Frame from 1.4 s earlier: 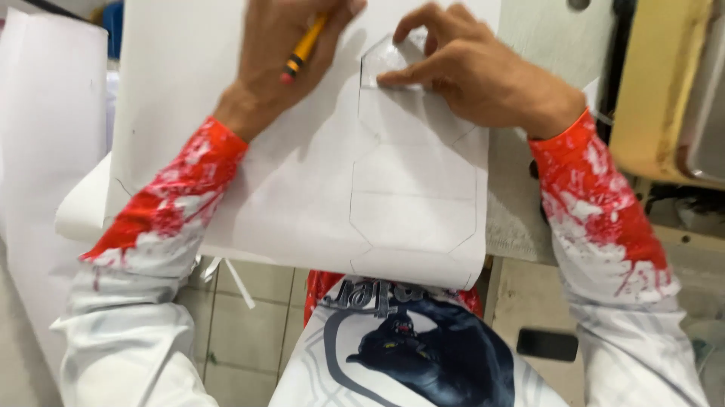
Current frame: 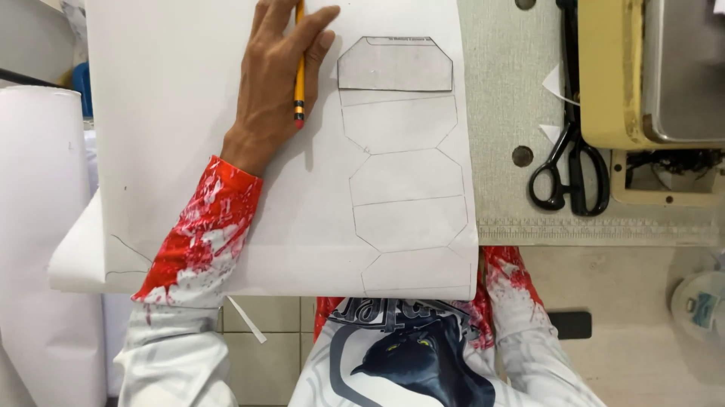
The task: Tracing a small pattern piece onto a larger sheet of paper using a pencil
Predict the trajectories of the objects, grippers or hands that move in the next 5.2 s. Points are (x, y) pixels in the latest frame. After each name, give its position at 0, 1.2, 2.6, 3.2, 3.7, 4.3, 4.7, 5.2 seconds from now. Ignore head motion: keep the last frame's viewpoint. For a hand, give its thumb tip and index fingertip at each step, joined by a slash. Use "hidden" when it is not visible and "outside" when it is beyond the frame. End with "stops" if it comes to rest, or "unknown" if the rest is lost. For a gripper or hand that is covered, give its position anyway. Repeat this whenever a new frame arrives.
yellow pencil with red eraser: (300, 54) (318, 67) (291, 41) (329, 92) (370, 54) (377, 44) (364, 34) (367, 36)
small black-outlined pattern piece: (395, 64) (402, 80) (346, 55) (387, 108) (415, 64) (422, 54) (423, 51) (428, 51)
left hand: (329, 27)/(333, 11) (374, 88)/(353, 73) (346, 47)/(331, 46) (378, 108)/(377, 86) (412, 60)/(401, 53) (422, 54)/(414, 44) (404, 59)/(407, 47) (409, 55)/(407, 47)
right hand: (435, 183)/(447, 176) (425, 174)/(428, 163) (468, 235)/(461, 224) (507, 296)/(487, 276) (435, 215)/(431, 164) (422, 167)/(443, 94) (424, 165)/(447, 92) (468, 116)/(472, 59)

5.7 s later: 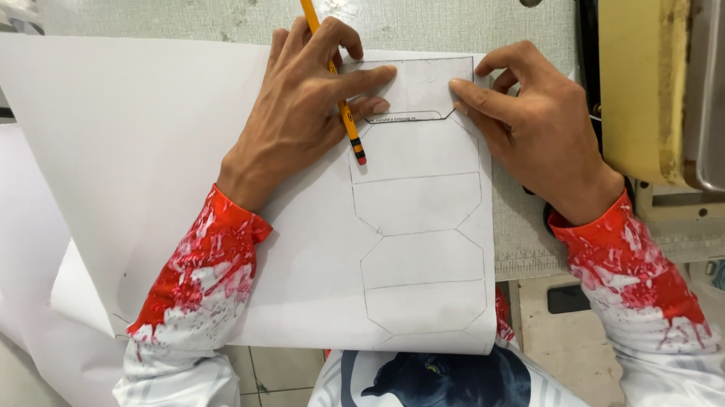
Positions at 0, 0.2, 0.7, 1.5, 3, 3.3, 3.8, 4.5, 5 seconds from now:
yellow pencil with red eraser: (333, 79) (331, 67) (330, 69) (330, 69) (330, 67) (331, 68) (332, 67) (331, 53) (330, 59)
small black-outlined pattern piece: (410, 90) (410, 87) (412, 88) (410, 85) (409, 85) (411, 85) (411, 83) (411, 72) (410, 81)
left hand: (390, 106)/(389, 77) (393, 104)/(389, 75) (392, 96)/(389, 77) (391, 96)/(386, 74) (394, 95)/(388, 72) (395, 94)/(387, 72) (396, 95)/(388, 71) (393, 85)/(391, 60) (392, 90)/(389, 69)

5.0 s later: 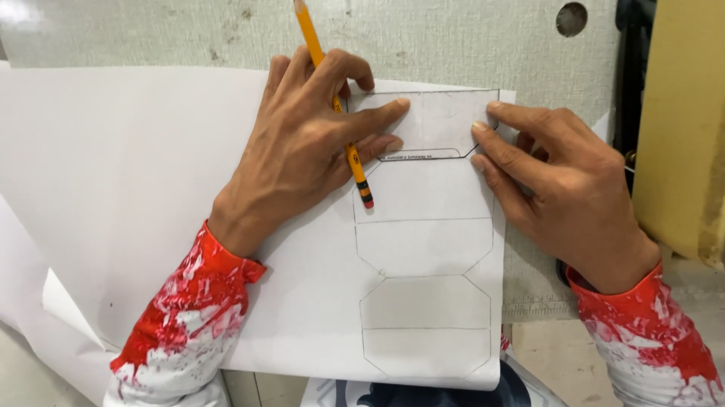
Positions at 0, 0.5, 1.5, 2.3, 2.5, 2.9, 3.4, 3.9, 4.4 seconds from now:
yellow pencil with red eraser: (333, 99) (340, 109) (342, 125) (412, 53) (420, 56) (412, 55) (344, 58) (273, 71) (248, 87)
small black-outlined pattern piece: (424, 124) (423, 129) (433, 127) (441, 126) (443, 126) (440, 125) (428, 128) stops
left hand: (403, 141)/(401, 111) (405, 144)/(400, 116) (393, 136)/(412, 59) (491, 63)/(474, 70) (496, 66)/(481, 76) (480, 70)/(472, 82) (425, 72)/(417, 76) (355, 83)/(348, 89) (326, 98)/(323, 101)
right hand: (480, 150)/(477, 132) (467, 142)/(479, 139) (459, 149)/(429, 126) (453, 147)/(434, 131) (454, 149)/(435, 131) (458, 150)/(430, 129) (455, 156)/(422, 126) (464, 157)/(418, 131) (468, 159)/(416, 131)

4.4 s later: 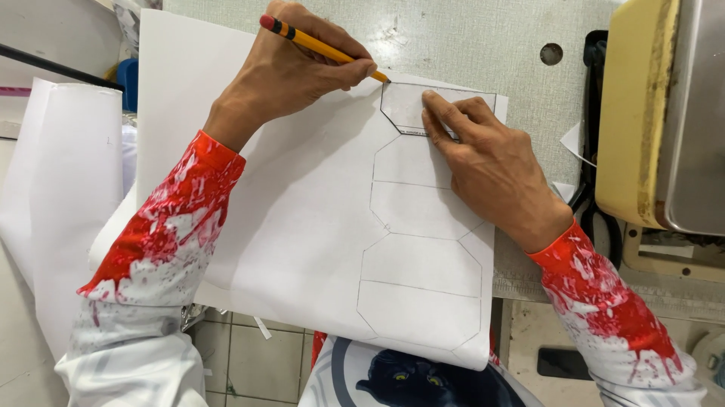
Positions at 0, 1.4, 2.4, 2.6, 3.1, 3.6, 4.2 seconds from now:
yellow pencil with red eraser: (325, 50) (360, 138) (442, 155) (395, 104) (410, 145) (421, 146) (427, 143)
left hand: (374, 65)/(371, 69) (333, 130)/(348, 152) (423, 138)/(400, 153) (427, 103)/(406, 122) (427, 155)/(374, 159) (409, 135)/(424, 122) (406, 125)/(419, 122)
right hand: (467, 137)/(431, 111) (468, 139)/(430, 116) (468, 144)/(422, 121) (467, 140)/(436, 125) (463, 140)/(427, 120) (470, 141)/(421, 115) (421, 156)/(429, 124)

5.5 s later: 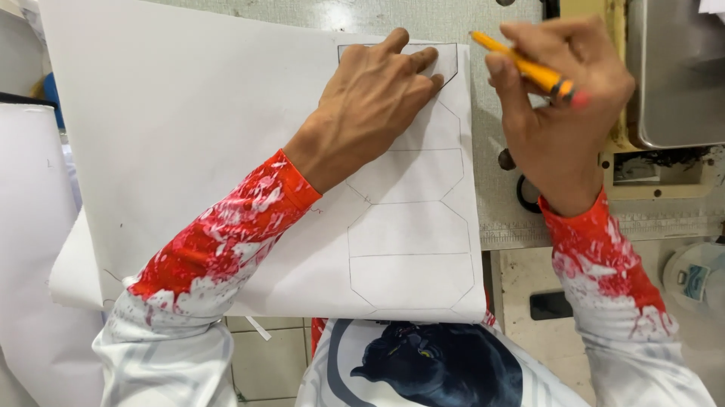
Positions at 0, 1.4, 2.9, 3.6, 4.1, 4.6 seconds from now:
yellow pencil with red eraser: (527, 68) (502, 123) (463, 148) (506, 200) (479, 203) (484, 214)
small black-outlined pattern piece: (398, 69) (398, 69) (398, 68) (405, 73) (395, 36) outside
left hand: (395, 85)/(408, 97) (406, 91)/(414, 94) (413, 94)/(418, 97) (403, 83)/(419, 54) unknown
right hand: (490, 48)/(508, 33) (490, 119)/(474, 99) (454, 143)/(440, 131) (480, 229)/(491, 191) (460, 218)/(459, 196) (456, 240)/(465, 210)

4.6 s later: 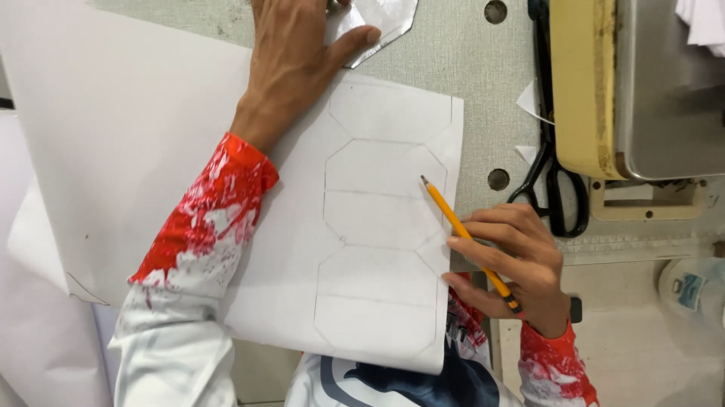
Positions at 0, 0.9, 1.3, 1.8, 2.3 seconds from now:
yellow pencil with red eraser: (470, 244) (455, 232) (454, 230) (454, 230) (574, 221)
small black-outlined pattern piece: (372, 20) (371, 15) (373, 11) (375, 18) (384, 10)
left hand: (377, 34)/(341, 11) (376, 21)/(353, 2) stops
right hand: (442, 269)/(451, 240) (431, 251)/(432, 229) (429, 251)/(432, 229) (429, 260)/(434, 229) (554, 192)/(538, 206)

